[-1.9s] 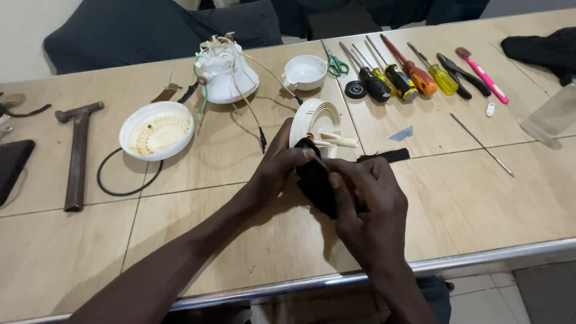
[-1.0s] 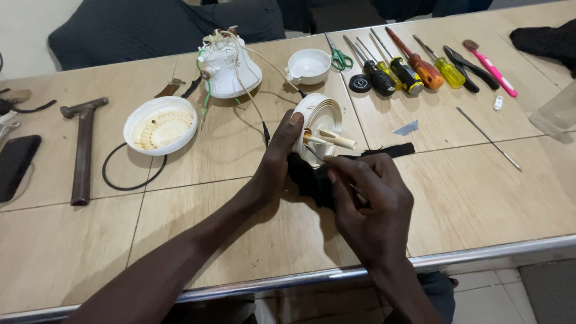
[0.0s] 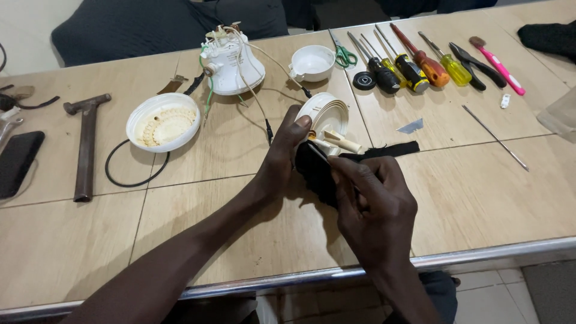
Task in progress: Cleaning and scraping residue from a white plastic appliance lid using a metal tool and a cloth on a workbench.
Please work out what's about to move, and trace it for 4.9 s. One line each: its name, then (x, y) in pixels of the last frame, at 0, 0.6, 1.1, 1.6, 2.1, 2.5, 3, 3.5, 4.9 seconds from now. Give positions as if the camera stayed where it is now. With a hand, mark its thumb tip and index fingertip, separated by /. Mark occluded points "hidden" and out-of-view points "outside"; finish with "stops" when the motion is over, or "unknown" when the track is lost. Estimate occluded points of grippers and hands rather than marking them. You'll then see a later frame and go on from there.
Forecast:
white ridged plastic lid with tube: (324, 124) (322, 124) (312, 124) (315, 131) (320, 130) (322, 136) (323, 128) (319, 129) (313, 127)
black cloth rag: (318, 176) (346, 170) (348, 163) (335, 172) (329, 172) (330, 173) (334, 172) (334, 170) (339, 169)
thin metal scraping tool: (321, 154) (315, 155) (323, 166) (318, 178) (310, 178) (315, 179) (322, 175) stops
left hand: (305, 117)/(324, 120) (304, 117)/(322, 101) (295, 100)/(313, 96) (294, 123)/(313, 100) (315, 129)/(324, 103) (307, 120)/(324, 109) (309, 115)/(325, 114) (301, 114)/(320, 115) (291, 114)/(302, 120)
right hand: (338, 175)/(335, 155) (336, 194)/(322, 160) (340, 202)/(331, 172) (334, 186)/(321, 174) (319, 185)/(304, 176) (328, 191)/(318, 179) (340, 192)/(329, 176) (330, 191)/(317, 175) (332, 190)/(320, 175)

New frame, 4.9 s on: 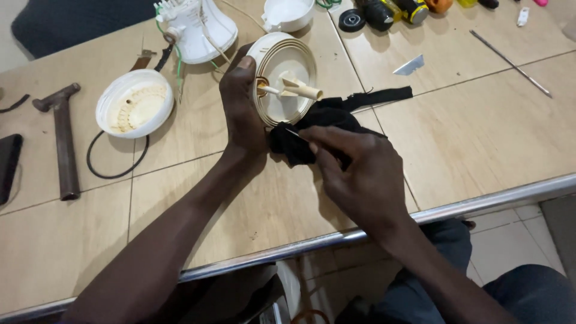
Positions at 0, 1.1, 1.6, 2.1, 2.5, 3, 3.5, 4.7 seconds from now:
white ridged plastic lid with tube: (283, 79) (287, 82) (287, 84) (288, 86) (301, 89) (319, 109) (314, 111) (310, 108)
black cloth rag: (320, 124) (331, 112) (337, 108) (358, 82) (366, 73) (334, 56) (359, 69) (348, 78)
thin metal scraping tool: (297, 135) (299, 134) (309, 129) (333, 86) (342, 93) (347, 75) (353, 52) (350, 76)
left hand: (254, 68)/(269, 73) (247, 66)/(267, 60) (252, 67)/(250, 89) (251, 61)/(256, 65) (293, 56)/(303, 59) (317, 72)/(331, 84) (271, 60)/(327, 71) (279, 59)/(333, 58)
right hand: (315, 149)/(299, 135) (325, 148)/(299, 123) (334, 137)/(311, 134) (356, 106)/(341, 90) (352, 94)/(343, 90) (344, 71)/(334, 65) (362, 57)/(360, 50) (349, 77)/(334, 60)

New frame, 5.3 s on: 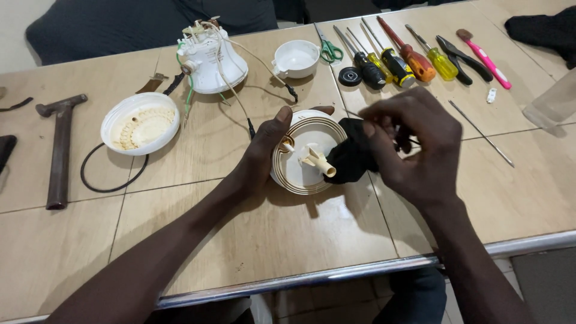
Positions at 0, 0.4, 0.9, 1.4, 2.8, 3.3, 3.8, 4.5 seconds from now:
white ridged plastic lid with tube: (308, 153) (306, 154) (306, 152) (308, 151) (310, 162) (306, 168) (300, 180) (293, 190)
black cloth rag: (354, 151) (358, 146) (355, 142) (338, 148) (343, 148) (331, 149) (314, 160) (313, 169)
thin metal scraping tool: (358, 117) (344, 170) (340, 158) (338, 142) (347, 130) hidden hidden (292, 148)
left hand: (287, 110)/(334, 112) (286, 111)/(333, 113) (283, 108)/(332, 111) (288, 108)/(334, 110) (305, 127)/(288, 151) (299, 122)/(284, 147) (297, 119)/(315, 141) (293, 135)/(299, 150)
right hand: (368, 119)/(365, 115) (360, 181)/(352, 175) (353, 162)/(345, 156) (348, 147)/(343, 140) (365, 134)/(357, 130) (337, 125)/(330, 120) (310, 139)/(304, 129) (286, 153)/(290, 138)

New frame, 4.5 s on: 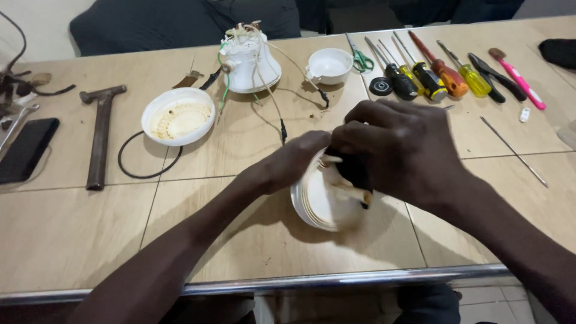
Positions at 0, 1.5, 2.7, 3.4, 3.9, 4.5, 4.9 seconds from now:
white ridged plastic lid with tube: (326, 191) (327, 175) (330, 176) (330, 178) (333, 184) (332, 188) (333, 193)
black cloth rag: (355, 171) (375, 174) (374, 171) (371, 170) (378, 174) (370, 173) (374, 174)
thin metal scraping tool: (335, 148) (367, 145) (359, 150) (364, 143) (384, 155) (368, 153) (370, 154)
left hand: (331, 138)/(335, 152) (336, 118)/(332, 144) (335, 110)/(366, 135) (341, 112)/(342, 165) (344, 113)/(339, 172) (345, 117)/(334, 167) (359, 142)/(340, 169)
right hand: (328, 153)/(334, 138) (377, 153)/(370, 145) (384, 155)/(375, 148) (390, 148)/(375, 141) (411, 159)/(402, 160) (391, 161)/(380, 157) (398, 185)/(379, 154)

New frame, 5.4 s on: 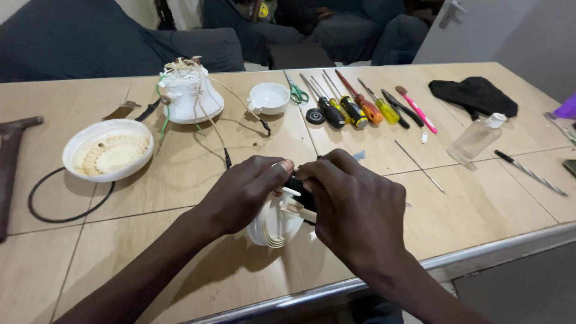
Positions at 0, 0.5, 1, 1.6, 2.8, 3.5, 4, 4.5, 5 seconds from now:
white ridged plastic lid with tube: (275, 216) (278, 210) (277, 214) (282, 201) (300, 200) (293, 199) stops
black cloth rag: (303, 194) (300, 186) (298, 195) (315, 200) (329, 269) (393, 271) (352, 211) (326, 200) (327, 200)
thin metal scraping tool: (298, 172) (296, 168) (290, 174) hidden hidden (426, 222) (329, 165) (303, 175) (312, 176)
left hand: (290, 165)/(275, 193) (285, 158)/(264, 191) (285, 167)/(286, 179) (281, 161)/(273, 173) (289, 185)/(283, 189) (268, 164)/(285, 170) (274, 158)/(293, 172) (282, 157)/(285, 180) (281, 155)/(290, 180)
right hand: (313, 182)/(306, 176) (310, 177)/(303, 171) (318, 186)/(293, 175) (330, 193)/(313, 179) (320, 243)/(300, 233) (431, 237)/(404, 216) (338, 175)/(330, 166) (318, 178)/(307, 172) (327, 180)/(317, 171)

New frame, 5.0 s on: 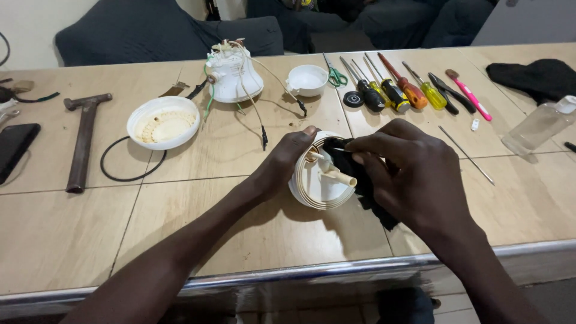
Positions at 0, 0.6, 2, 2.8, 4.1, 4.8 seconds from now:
white ridged plastic lid with tube: (321, 173) (324, 174) (316, 179) (323, 184) (308, 172) (306, 173)
black cloth rag: (356, 175) (353, 170) (327, 156) (363, 192) (326, 154) (318, 148)
thin metal scraping tool: (343, 149) (335, 149) hidden hidden (326, 156) (317, 148)
left hand: (314, 129)/(321, 155) (317, 130)/(323, 156) (311, 134)/(299, 154) (320, 144)/(310, 161) (301, 129)/(293, 149) (303, 132)/(293, 149)
right hand: (358, 154)/(349, 145) (353, 152)/(339, 144) (337, 149)/(329, 156) (344, 157)/(342, 156) (344, 171)/(330, 153) (334, 162)/(320, 147)

